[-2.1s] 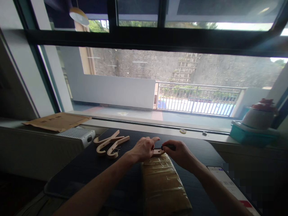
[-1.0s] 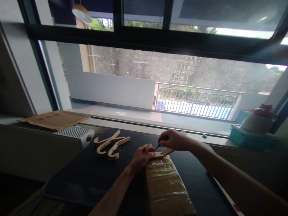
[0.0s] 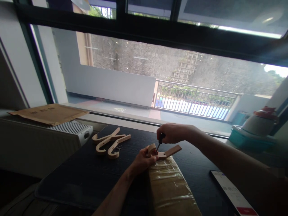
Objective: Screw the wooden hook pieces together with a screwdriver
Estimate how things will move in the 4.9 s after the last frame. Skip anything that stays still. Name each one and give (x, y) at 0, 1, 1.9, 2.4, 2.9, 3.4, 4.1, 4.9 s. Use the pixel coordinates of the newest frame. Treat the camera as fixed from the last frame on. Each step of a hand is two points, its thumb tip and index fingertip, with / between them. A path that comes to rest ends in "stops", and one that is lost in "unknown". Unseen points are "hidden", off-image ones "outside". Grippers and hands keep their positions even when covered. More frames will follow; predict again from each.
left hand: (160, 158)/(158, 155) (159, 158)/(158, 154) (158, 159)/(157, 155) (159, 159)/(158, 155) (159, 161)/(158, 158) stops
right hand: (165, 142)/(159, 142) (165, 142)/(161, 143) (165, 142)/(160, 138) (163, 143)/(162, 143) (164, 146)/(161, 145) (165, 146)/(161, 144) (166, 144)/(166, 145) (162, 144)/(167, 144)

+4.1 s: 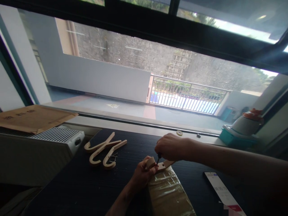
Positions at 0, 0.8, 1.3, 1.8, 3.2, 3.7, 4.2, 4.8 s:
right hand: (165, 155)/(165, 157) (161, 156)/(166, 155) (160, 156)/(162, 156) (162, 154)/(161, 156) (160, 157)/(165, 155) (159, 158)/(162, 156) (162, 156)/(161, 157) (164, 155)/(162, 157)

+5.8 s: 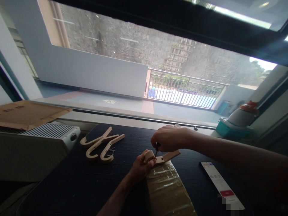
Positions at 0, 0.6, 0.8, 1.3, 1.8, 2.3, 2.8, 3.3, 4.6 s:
black-handled screwdriver: (157, 148) (159, 154) (160, 155) (161, 154) (163, 150) (160, 155) (161, 152) stops
left hand: (156, 161)/(154, 163) (158, 165)/(155, 164) (158, 165)/(155, 165) (158, 164)/(155, 165) (158, 165)/(155, 165) (158, 165)/(154, 167) (158, 165)/(155, 166) (158, 164)/(155, 166) (157, 169)/(156, 164)
right hand: (161, 150)/(156, 151) (162, 154)/(160, 152) (165, 153)/(161, 155) (166, 154)/(160, 154) (164, 157)/(162, 151) (161, 154)/(163, 153) (163, 152)/(163, 153) (162, 154)/(161, 154) (162, 152)/(164, 153)

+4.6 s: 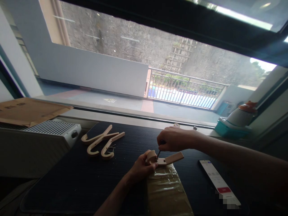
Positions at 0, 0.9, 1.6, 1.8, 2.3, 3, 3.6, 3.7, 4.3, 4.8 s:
right hand: (161, 149)/(163, 150) (162, 152)/(162, 152) (161, 152)/(162, 149) (163, 153)/(162, 149) (160, 152)/(162, 147) (163, 152)/(160, 148) (164, 151)/(161, 146) (168, 150)/(160, 147) (168, 150)/(160, 146) (165, 152)/(162, 145)

